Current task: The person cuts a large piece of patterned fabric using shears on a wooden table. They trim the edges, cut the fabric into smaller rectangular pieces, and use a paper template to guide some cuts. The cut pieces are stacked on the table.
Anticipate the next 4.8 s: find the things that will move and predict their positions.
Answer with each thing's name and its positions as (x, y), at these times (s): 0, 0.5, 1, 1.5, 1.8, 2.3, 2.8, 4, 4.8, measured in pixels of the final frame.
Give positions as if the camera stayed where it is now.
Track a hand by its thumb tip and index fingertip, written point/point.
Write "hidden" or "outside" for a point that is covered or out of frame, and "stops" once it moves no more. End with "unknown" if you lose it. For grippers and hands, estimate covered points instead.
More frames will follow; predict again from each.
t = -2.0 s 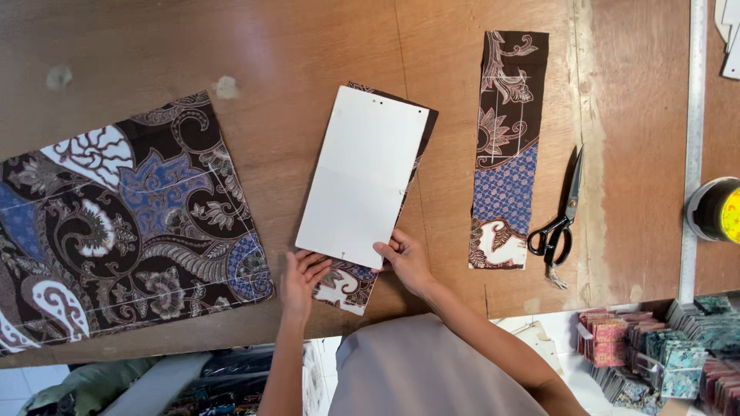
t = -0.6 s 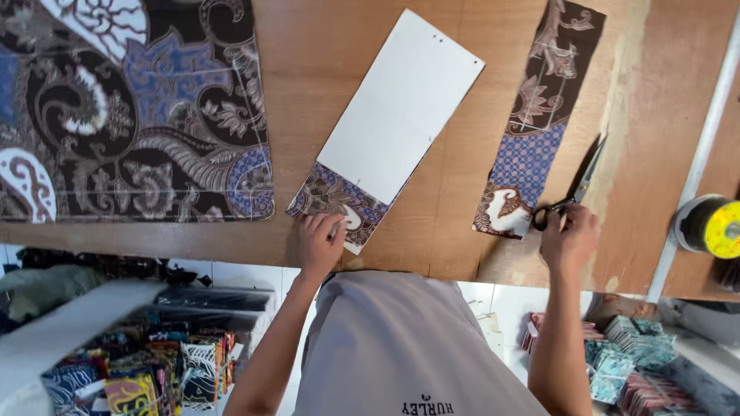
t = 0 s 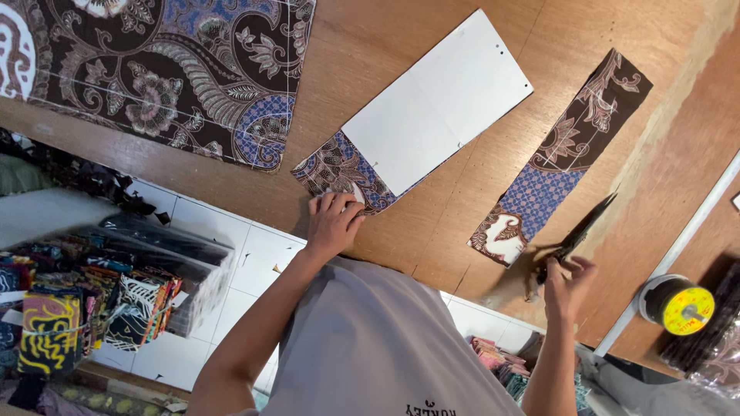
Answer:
white paper template: (437, 103) (437, 103) (437, 103) (437, 103) (437, 103) (437, 103) (437, 103) (437, 82) (529, 75)
black tailor's shears: (571, 242) (446, 261) (418, 239) (405, 223) (392, 206) (378, 193) (457, 220) (614, 192) (614, 192)
wide batik fabric rectangle: (345, 176) (343, 174) (342, 174) (342, 173) (340, 170) (337, 167) (380, 161) (380, 161) (431, 80)
left hand: (363, 218)/(361, 207) (360, 215)/(361, 210) (360, 216)/(360, 212) (360, 215)/(360, 211) (359, 214)/(359, 209) (356, 212)/(357, 206) (252, 243)/(255, 236) (358, 113)/(342, 104) (381, 140)/(376, 128)
right hand: (551, 254)/(565, 257) (452, 289)/(464, 289) (417, 261)/(431, 271) (407, 245)/(419, 256) (394, 230)/(410, 242) (377, 205)/(391, 221) (447, 239)/(458, 242) (451, 181)/(459, 185) (515, 153)/(530, 138)

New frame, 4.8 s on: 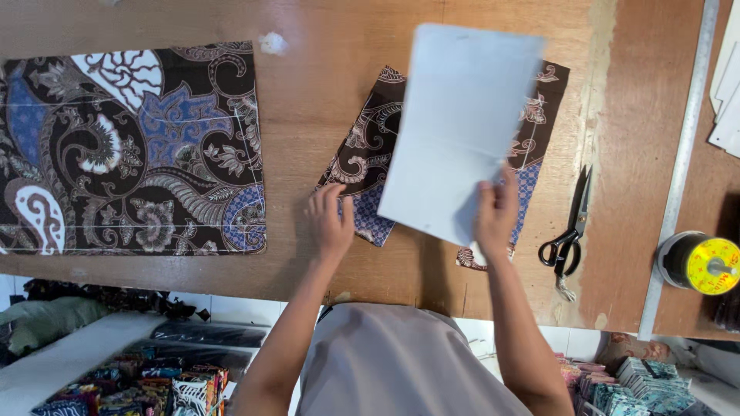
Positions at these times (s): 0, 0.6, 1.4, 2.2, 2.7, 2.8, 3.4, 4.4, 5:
white paper template: (460, 133) (725, 169) outside stops
black tailor's shears: (573, 231) (573, 231) (596, 264) (485, 286) (481, 274) (480, 267) (500, 285) (568, 281) (575, 265)
wide batik fabric rectangle: (368, 150) (376, 150) (392, 121) stops
narrow batik fabric strip: (530, 156) (530, 156) (471, 215) (470, 220) (460, 218) (460, 217) (511, 215) (501, 216) (503, 214)
blue and white batik piece: hidden hidden hidden hidden hidden hidden (439, 236) (477, 222) (477, 222)
left hand: (349, 197)/(344, 185) (389, 196)/(390, 162) (381, 261)/(402, 247) (440, 229)/(449, 199) (437, 229)/(442, 195) (437, 228)/(441, 194) (433, 234)/(438, 201) (502, 230)/(517, 200) (502, 229)/(514, 197)
right hand: (488, 188)/(501, 170) (700, 224)/(735, 215) (544, 280)/(558, 271) (449, 302)/(447, 317) (447, 289)/(447, 306) (447, 282)/(446, 299) (459, 301)/(464, 314) (508, 304)/(502, 321) (508, 283)/(505, 302)

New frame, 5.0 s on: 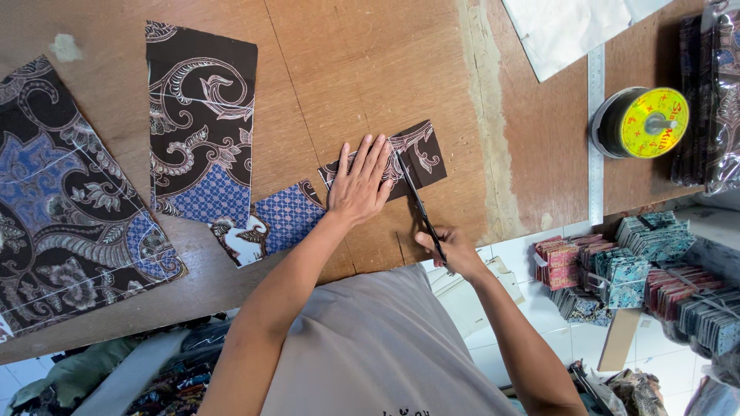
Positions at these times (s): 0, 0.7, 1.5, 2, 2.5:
black tailor's shears: (420, 208) (468, 213) (412, 228) (413, 221) (422, 225)
narrow batik fabric strip: (382, 165) (397, 169) (369, 150) (369, 153) (376, 158)
left hand: (390, 180)/(384, 142) (399, 177)/(397, 147) (384, 184)/(384, 148) (385, 189)/(385, 151) (382, 195)/(380, 153)
right hand: (416, 232)/(429, 249) (449, 243)/(463, 260) (413, 261)/(418, 275) (408, 252)/(415, 268) (424, 254)/(437, 266)

